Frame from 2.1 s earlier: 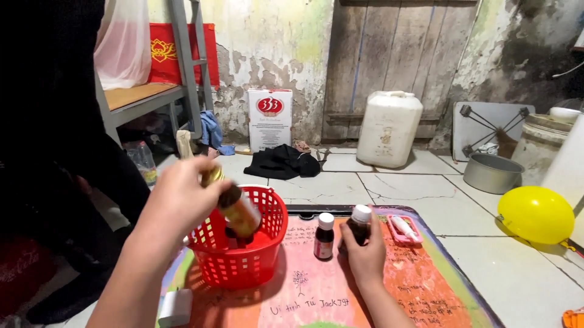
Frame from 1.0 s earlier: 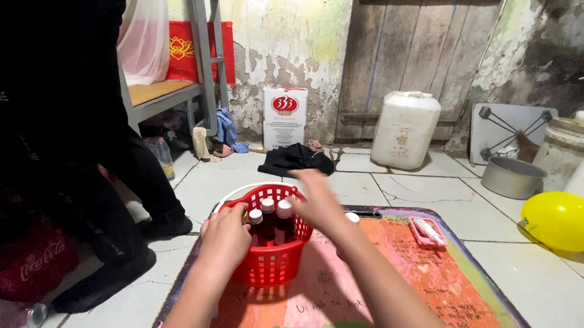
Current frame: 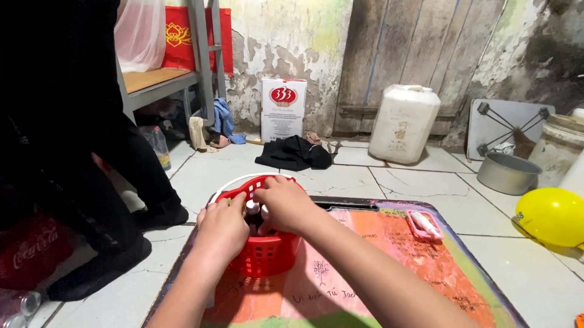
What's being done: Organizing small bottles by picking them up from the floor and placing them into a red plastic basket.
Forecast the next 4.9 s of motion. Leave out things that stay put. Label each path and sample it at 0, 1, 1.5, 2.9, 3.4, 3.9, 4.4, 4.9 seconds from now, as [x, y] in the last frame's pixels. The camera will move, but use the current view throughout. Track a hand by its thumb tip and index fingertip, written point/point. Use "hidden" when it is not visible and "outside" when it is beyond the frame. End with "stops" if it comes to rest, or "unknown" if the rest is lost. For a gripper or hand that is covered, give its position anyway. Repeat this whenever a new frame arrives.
amber bottle with gold cap and orange label: hidden [243, 216] [377, 199] [367, 210] stops
wide dark bottle with white cap: [317, 216] [389, 223] [387, 223] [391, 227] [397, 225] [395, 226] [393, 218] [393, 218]
small dark bottle with white cap and pink-white label: [266, 222] [268, 225] [268, 225] [297, 172] [323, 188] [348, 203] [373, 218] [373, 218]
left hand: [240, 213]/[243, 195] [242, 223]/[239, 211] [356, 178]/[360, 169] [290, 180]/[289, 165] [381, 209]/[381, 203] [367, 228]/[372, 206] [274, 198]/[267, 190] [254, 210]/[259, 208]
right hand: [265, 231]/[259, 202] [389, 210]/[392, 200] [385, 215]/[383, 210] [392, 219]/[386, 212] [397, 219]/[394, 207] [393, 220]/[395, 208] [407, 217]/[399, 206] [269, 187]/[270, 176]

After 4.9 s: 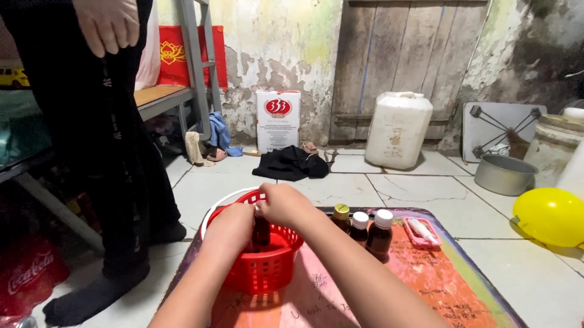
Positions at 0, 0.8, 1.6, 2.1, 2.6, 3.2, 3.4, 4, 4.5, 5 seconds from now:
slim brown bottle with white cap: [251, 239] [250, 241] hidden hidden hidden [285, 180] [252, 226] hidden hidden hidden
slim brown bottle with white cap: [261, 228] [381, 252] [375, 252] [375, 252] [375, 252] [375, 252] [373, 253] [372, 254] [264, 234] [260, 228]
left hand: [246, 228]/[251, 225] [241, 232]/[244, 230] [360, 250]/[363, 227] [360, 252]/[360, 241] [355, 251]/[354, 235] [277, 177]/[273, 158] [248, 214]/[246, 208] [245, 230]/[248, 225] [248, 228]/[255, 223] [258, 230]/[257, 223]
right hand: [261, 204]/[261, 193] [378, 244]/[381, 230] [409, 236]/[402, 227] [407, 230]/[406, 221] [370, 189]/[359, 192] [390, 184]/[388, 175] [376, 233]/[377, 223] [369, 250]/[373, 239] [264, 221]/[257, 212] [366, 228]/[376, 204]

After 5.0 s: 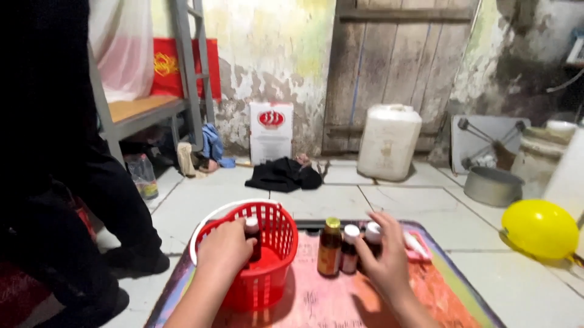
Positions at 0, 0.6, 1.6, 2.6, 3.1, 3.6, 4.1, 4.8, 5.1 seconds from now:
amber bottle with gold cap and orange label: [329, 248] [345, 255] [238, 232] [241, 233] [236, 233] hidden hidden hidden hidden
wide dark bottle with white cap: [370, 244] [375, 247] [384, 246] [271, 241] [271, 241] [270, 237] [270, 234] [372, 245] [374, 250]
small dark bottle with white cap and pink-white label: [349, 250] [349, 250] [349, 250] [349, 250] [312, 203] [253, 246] [257, 249] stops
left hand: [250, 241]/[249, 233] [342, 234]/[342, 228] [236, 234]/[232, 226] [239, 238]/[238, 227] [235, 238]/[236, 225] stops
right hand: [357, 239]/[368, 215] [376, 261]/[383, 223] [378, 242]/[381, 230] [286, 218]/[284, 193] [300, 211]/[310, 185] [252, 245]/[243, 228] [268, 231]/[261, 225] [371, 239]/[376, 218] [357, 236]/[367, 211]

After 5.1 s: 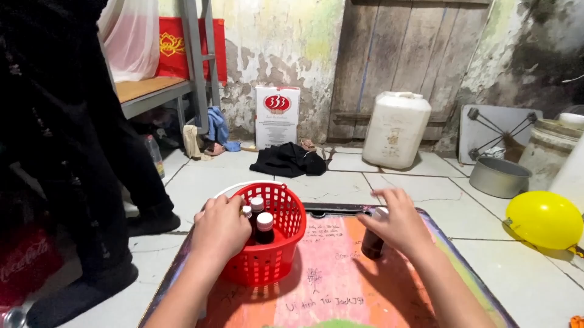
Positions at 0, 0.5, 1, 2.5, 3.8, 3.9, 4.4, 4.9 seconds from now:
amber bottle with gold cap and orange label: hidden hidden hidden [360, 237] [349, 224] stops
small dark bottle with white cap and pink-white label: [264, 230] [264, 230] [347, 168] [364, 232] stops
slim brown bottle with white cap: [246, 219] [246, 219] [246, 219] [246, 219] hidden hidden hidden [255, 234]
slim brown bottle with white cap: [256, 210] [256, 210] [256, 210] [256, 210] [256, 210] [264, 220] [263, 224] [396, 249]
left hand: [240, 217]/[241, 207] [238, 218]/[239, 208] [240, 217]/[240, 207] [347, 206]/[345, 202] [248, 222]/[252, 209] [248, 225]/[251, 213] [243, 228]/[250, 218] [247, 223]/[251, 212]
right hand: [363, 219]/[374, 195] [269, 234]/[261, 221] [363, 165]/[376, 147] [391, 252]/[391, 227] [281, 203]/[271, 185] [275, 212]/[263, 196] [266, 209]/[260, 204] [399, 222]/[393, 217]

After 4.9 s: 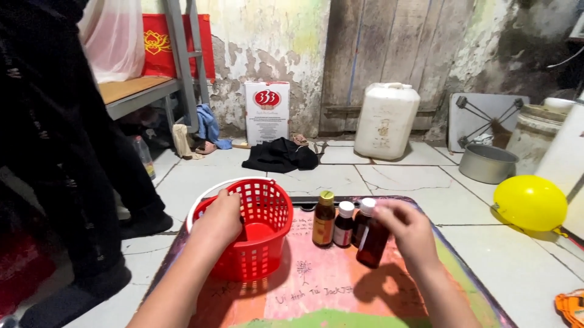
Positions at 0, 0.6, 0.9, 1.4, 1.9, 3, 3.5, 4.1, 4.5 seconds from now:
amber bottle with gold cap and orange label: [323, 220] [323, 220] [323, 220] [323, 220] [323, 220] [323, 220] [323, 220] [323, 220] [322, 239]
slim brown bottle with white cap: [241, 230] [238, 234] [297, 176] [295, 184] [293, 191] hidden hidden [231, 223] [231, 223]
slim brown bottle with white cap: [374, 237] [356, 242] [354, 238] [354, 238] [353, 241] [261, 217] [254, 215] [246, 212] [246, 212]
left hand: [232, 219]/[236, 208] [233, 222]/[238, 212] [294, 169]/[300, 162] [343, 232]/[346, 220] [288, 177]/[287, 164] [242, 217]/[245, 215] [244, 214]/[244, 212] [313, 208]/[309, 195] [332, 213]/[325, 198]
right hand: [379, 211]/[373, 206] [352, 234]/[360, 218] [366, 226]/[368, 215] [379, 222]/[369, 226] [353, 237]/[362, 222] [252, 212]/[266, 195] [252, 210]/[257, 195] [356, 227]/[378, 204] [360, 227]/[369, 208]

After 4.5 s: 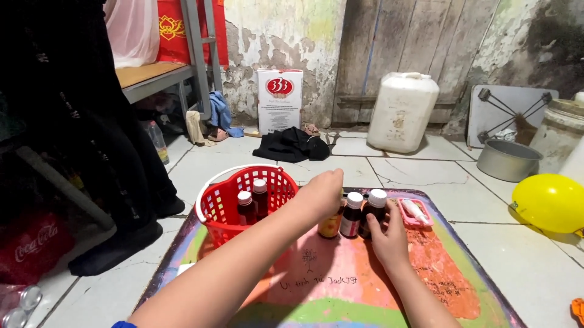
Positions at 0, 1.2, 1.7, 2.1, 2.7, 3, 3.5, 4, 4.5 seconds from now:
wide dark bottle with white cap: [372, 214] [372, 202] [257, 205] [269, 204] [271, 196] [272, 192] [274, 184] [368, 204] [367, 207]
small dark bottle with white cap and pink-white label: [351, 215] [351, 215] [351, 215] [351, 215] [262, 190] [249, 214] stops
left hand: [342, 202]/[335, 187] [231, 205]/[234, 195] [229, 199]/[233, 189] [231, 200]/[232, 187] [225, 204]/[233, 187] [227, 202]/[233, 186] [231, 202]/[234, 186] stops
right hand: [369, 217]/[379, 199] [355, 201]/[378, 182] [261, 221]/[259, 198] [311, 181]/[306, 170] [266, 187]/[272, 164] [250, 219]/[247, 193] [278, 187]/[279, 162] [367, 198]/[378, 179] [326, 183]/[349, 149]

